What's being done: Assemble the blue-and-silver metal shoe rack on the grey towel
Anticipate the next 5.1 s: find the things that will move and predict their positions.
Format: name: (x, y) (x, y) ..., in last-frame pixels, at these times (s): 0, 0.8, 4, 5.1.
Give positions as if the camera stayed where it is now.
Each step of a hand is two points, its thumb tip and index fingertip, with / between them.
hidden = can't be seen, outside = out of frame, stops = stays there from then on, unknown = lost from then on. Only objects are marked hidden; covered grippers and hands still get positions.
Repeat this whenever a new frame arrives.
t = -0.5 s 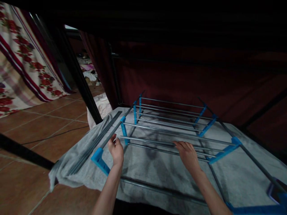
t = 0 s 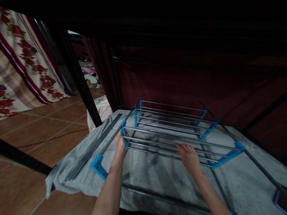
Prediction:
silver metal rod: (170, 146) (170, 145) (166, 141) (171, 139)
left hand: (122, 127)/(128, 132) (121, 127)/(125, 132) (122, 129)/(126, 131) (126, 151)/(128, 148)
right hand: (178, 150)/(175, 145) (129, 138)/(126, 135) (127, 137)/(127, 133) (157, 156)/(154, 152)

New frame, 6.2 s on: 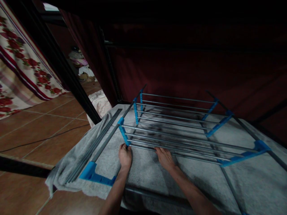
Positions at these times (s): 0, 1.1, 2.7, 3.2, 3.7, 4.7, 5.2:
blue-and-silver metal shoe rack: (171, 131) (172, 132) (170, 128) (171, 130) (175, 132) (181, 129) (181, 128)
silver metal rod: (178, 139) (178, 139) (178, 139) (178, 139) (178, 139) (177, 131) (177, 131)
right hand: (157, 153)/(154, 150) (157, 153)/(153, 150) (224, 169)/(223, 158) (222, 169)/(222, 159) (243, 157)/(252, 150) (251, 147)/(245, 144) (252, 148)/(247, 143)

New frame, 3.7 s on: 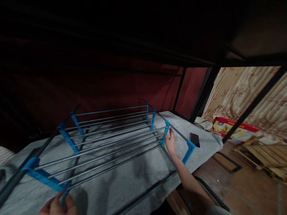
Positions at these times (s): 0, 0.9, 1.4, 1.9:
blue-and-silver metal shoe rack: (121, 141) (124, 136) stops
silver metal rod: (116, 149) (118, 140) stops
left hand: (72, 194)/(67, 185) (123, 141)/(122, 140) stops
right hand: (166, 135)/(169, 129) (166, 127)/(164, 127) stops

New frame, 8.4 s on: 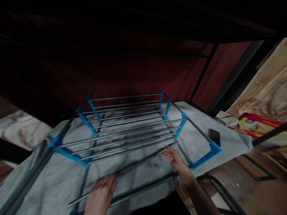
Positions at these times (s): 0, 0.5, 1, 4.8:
blue-and-silver metal shoe rack: (135, 130) (135, 130) (135, 130) (141, 125)
silver metal rod: (130, 170) (136, 163) (132, 164) hidden
left hand: (114, 182)/(115, 178) (107, 179)/(112, 174) (116, 175)/(120, 169) unknown
right hand: (167, 148)/(167, 149) (165, 150)/(163, 150) (160, 151)/(160, 154) (224, 145)/(211, 138)

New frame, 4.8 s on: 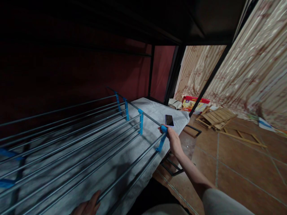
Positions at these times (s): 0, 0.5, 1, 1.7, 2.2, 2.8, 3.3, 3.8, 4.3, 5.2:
blue-and-silver metal shoe rack: (90, 140) (90, 141) (75, 161) (78, 161) (77, 162) (79, 160) (81, 160) (82, 159) (82, 159) (88, 152)
silver metal rod: hidden hidden (112, 193) (124, 177) (118, 184) (117, 183) (117, 186) (117, 185) (118, 185) (122, 177)
right hand: (170, 128)/(162, 125) (169, 128)/(162, 126) (158, 150)/(156, 138) (143, 173)/(131, 171) (126, 198)/(108, 206) unknown

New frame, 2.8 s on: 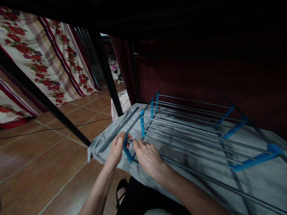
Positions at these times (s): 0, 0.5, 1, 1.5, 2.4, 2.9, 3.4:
blue-and-silver metal shoe rack: (185, 133) (185, 133) (185, 133) (185, 133) (190, 132) (179, 129) (181, 130)
silver metal rod: (193, 171) (193, 173) (192, 173) (193, 174) (199, 174) (188, 167) (188, 167)
right hand: (139, 147)/(134, 144) (138, 151)/(132, 144) (139, 151)/(134, 145) (140, 152)/(134, 144) (137, 152)/(138, 141) outside (282, 148)/(270, 143)

